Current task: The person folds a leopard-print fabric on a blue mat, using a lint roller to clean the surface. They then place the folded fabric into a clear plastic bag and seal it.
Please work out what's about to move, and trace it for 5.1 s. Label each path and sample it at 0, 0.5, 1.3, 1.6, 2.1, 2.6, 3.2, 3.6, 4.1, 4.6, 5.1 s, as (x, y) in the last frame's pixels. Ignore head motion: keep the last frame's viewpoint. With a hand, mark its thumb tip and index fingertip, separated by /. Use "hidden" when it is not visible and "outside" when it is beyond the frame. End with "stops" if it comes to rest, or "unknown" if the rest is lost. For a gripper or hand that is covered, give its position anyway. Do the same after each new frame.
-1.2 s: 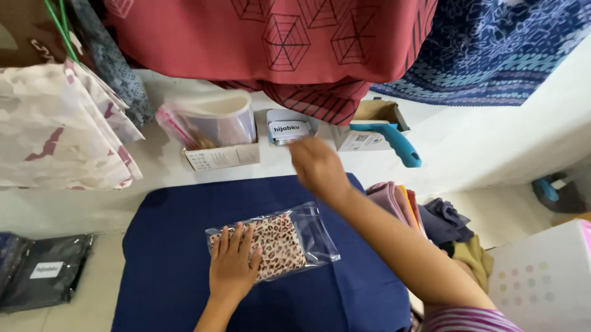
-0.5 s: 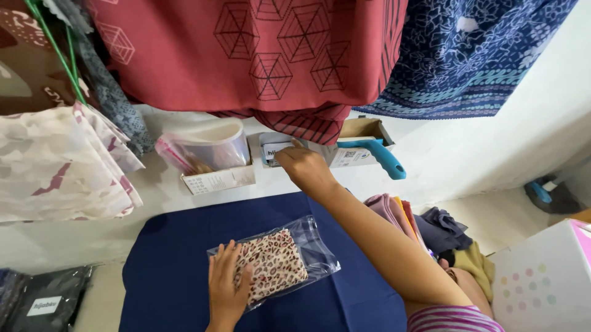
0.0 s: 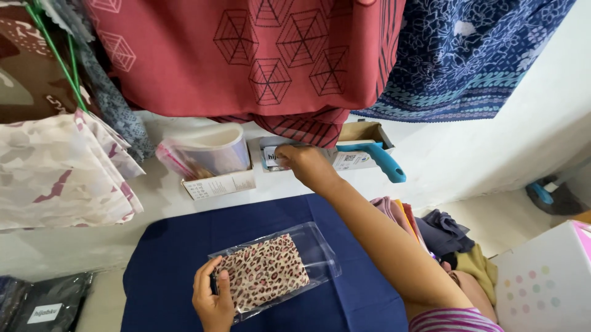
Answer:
clear plastic bag with leopard-print fabric: (271, 271) (273, 272) (267, 269) (267, 269) (267, 269) (263, 266) (267, 269) (262, 267) (262, 262) (266, 259) (267, 259)
white hijabku label card: (274, 156) (277, 158) (272, 220) (285, 238) (320, 216) (316, 241) (288, 256) (281, 254) (281, 255) (277, 256) (274, 254)
left hand: (226, 272)/(221, 260) (227, 272)/(225, 264) (245, 264)/(258, 258) (284, 246)/(285, 244) (308, 222)/(303, 214) (311, 230)/(309, 231) (305, 219)/(308, 207) (246, 270)/(241, 247) (253, 276)/(242, 247) (259, 275)/(247, 247) (263, 272)/(249, 242)
right hand: (286, 162)/(281, 155) (286, 169)/(281, 158) (283, 241)/(286, 237) (298, 257)/(290, 252) (325, 220)/(323, 213) (323, 241)/(321, 241) (298, 252)/(293, 250) (289, 251)/(288, 252) (287, 249)/(289, 252) (282, 251)/(286, 253) (281, 246)/(278, 243)

